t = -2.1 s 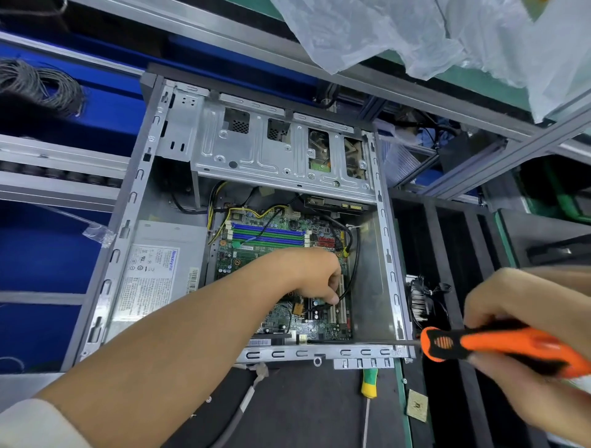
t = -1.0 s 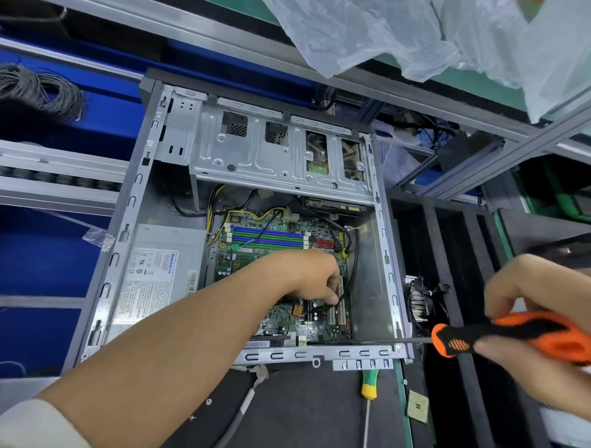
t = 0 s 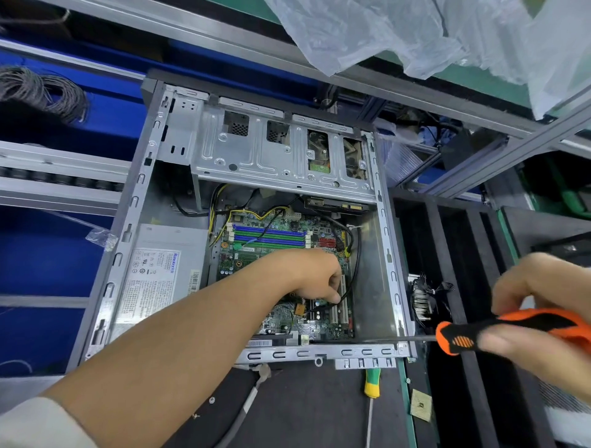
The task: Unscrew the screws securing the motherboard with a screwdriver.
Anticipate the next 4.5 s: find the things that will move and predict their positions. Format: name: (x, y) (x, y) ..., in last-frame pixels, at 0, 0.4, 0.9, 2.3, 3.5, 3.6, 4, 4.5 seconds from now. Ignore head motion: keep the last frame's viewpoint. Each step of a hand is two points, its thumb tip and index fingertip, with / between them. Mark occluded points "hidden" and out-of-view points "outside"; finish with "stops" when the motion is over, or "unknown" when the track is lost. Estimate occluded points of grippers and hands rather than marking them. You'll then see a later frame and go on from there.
orange and black long screwdriver: hidden hidden hidden hidden (482, 309) (474, 311) (460, 314) hidden

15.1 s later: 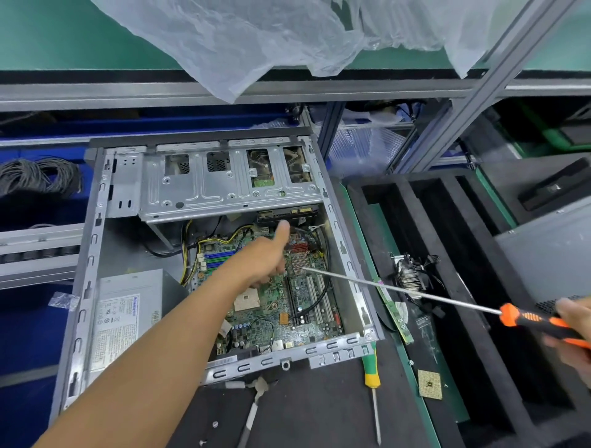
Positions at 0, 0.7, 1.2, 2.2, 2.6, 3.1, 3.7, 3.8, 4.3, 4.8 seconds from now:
orange and black long screwdriver: (488, 310) (466, 314) (512, 333) (515, 334) (501, 327) (480, 291) (429, 266) (423, 259) (398, 225) (381, 255)
left hand: (290, 221)/(283, 272) (280, 277)/(291, 267) (433, 328)/(440, 340) (393, 372)/(389, 364) (417, 381)/(403, 348) (398, 366)/(379, 380) (235, 280)/(239, 268) (246, 282)/(247, 267) (263, 282)/(253, 290) (230, 261)/(230, 284)
right hand: (561, 315)/(557, 323) (513, 320)/(508, 332) (546, 344)/(535, 348) (545, 335)/(533, 342) (535, 327)/(522, 333) (526, 281)/(526, 301) (482, 230)/(489, 256) (474, 219)/(478, 243) (441, 171)/(443, 193) (418, 268)/(417, 243)

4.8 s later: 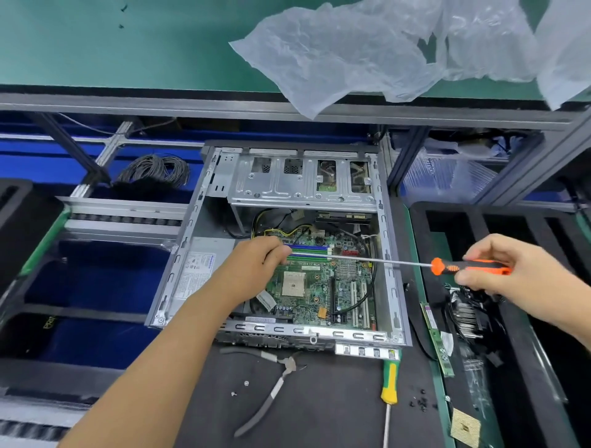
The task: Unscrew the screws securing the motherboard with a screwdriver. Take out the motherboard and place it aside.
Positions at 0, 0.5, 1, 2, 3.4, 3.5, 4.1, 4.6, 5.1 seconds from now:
orange and black long screwdriver: (420, 264) (428, 290) (397, 401) outside (333, 438) stops
left hand: (286, 245)/(282, 264) (278, 261)/(268, 277) (249, 386)/(248, 404) (268, 363)/(274, 370) (280, 260)/(284, 254) (265, 253)/(273, 245) (261, 248)/(271, 238) (260, 248)/(267, 236) (259, 238)/(266, 230)
right hand: (458, 285)/(466, 264) (448, 310)/(457, 306) (423, 427)/(428, 408) outside/(374, 420) (335, 298)/(332, 295) (327, 258)/(322, 253) (332, 264)/(332, 244) (335, 255)/(329, 240) (340, 246)/(330, 240)

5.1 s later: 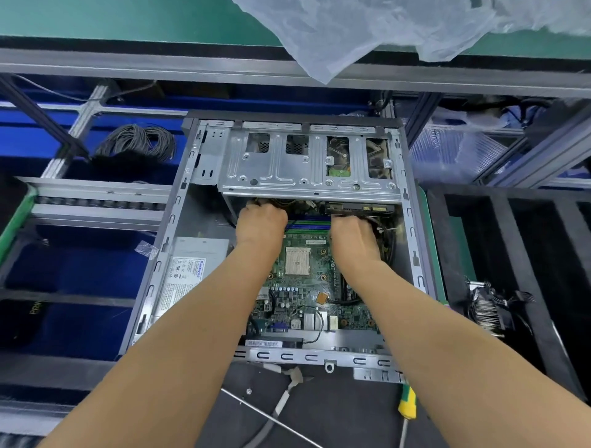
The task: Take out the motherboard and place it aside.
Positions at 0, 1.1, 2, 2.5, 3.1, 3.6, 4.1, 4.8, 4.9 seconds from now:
green motherboard: (314, 264) (316, 261) (317, 263) (316, 262) (317, 263) (317, 265) (318, 265) (318, 252) (317, 251)
left hand: (257, 230)/(265, 220) (272, 291)/(277, 287) (281, 300)/(267, 293) (276, 299)/(265, 296) (298, 290)/(278, 302) (288, 290)/(276, 289) (290, 325)/(286, 306) (267, 310)/(275, 314) (266, 312)/(272, 307)
right hand: (352, 239)/(340, 232) (305, 302)/(298, 308) (307, 310)/(339, 301) (307, 320)/(331, 301) (327, 308)/(330, 294) (303, 315)/(329, 294) (291, 310)/(329, 297) (299, 293)/(332, 270) (296, 297)/(333, 270)

